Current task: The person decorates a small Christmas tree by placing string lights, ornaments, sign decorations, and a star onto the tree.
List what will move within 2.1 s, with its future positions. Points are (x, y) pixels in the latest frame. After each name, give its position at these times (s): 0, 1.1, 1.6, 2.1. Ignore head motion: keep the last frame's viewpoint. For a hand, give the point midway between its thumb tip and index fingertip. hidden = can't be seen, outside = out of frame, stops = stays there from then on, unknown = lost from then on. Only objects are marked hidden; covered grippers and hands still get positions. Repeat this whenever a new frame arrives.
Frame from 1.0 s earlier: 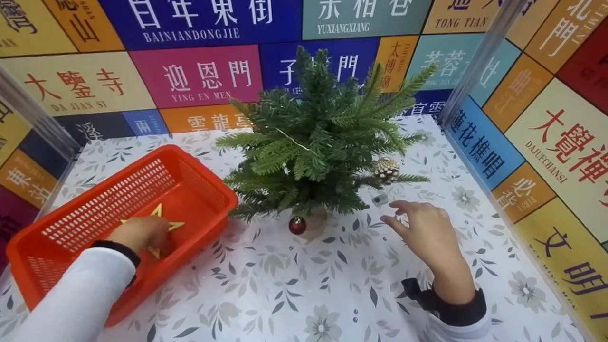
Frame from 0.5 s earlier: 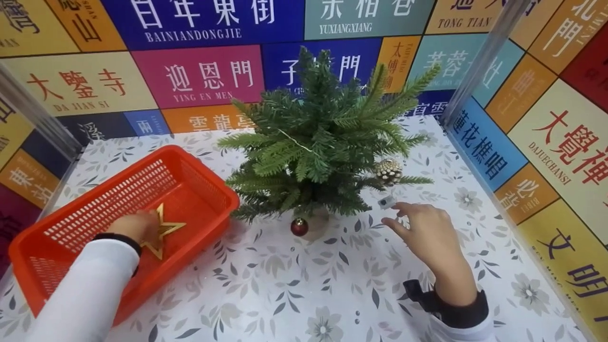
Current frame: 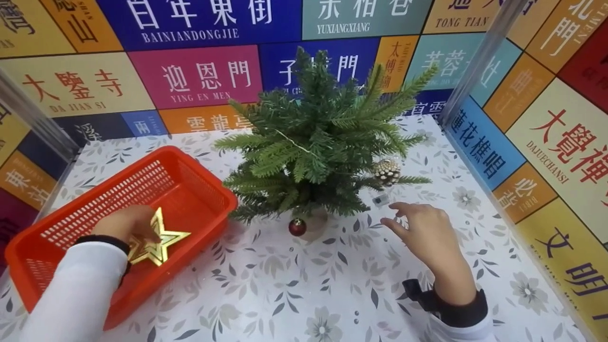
gold star tree topper: (157, 239) (136, 138) (147, 76) (254, 32)
left hand: (164, 235) (129, 133) (136, 75) (222, 33)
right hand: (391, 210) (416, 188) (492, 100) (430, 7)

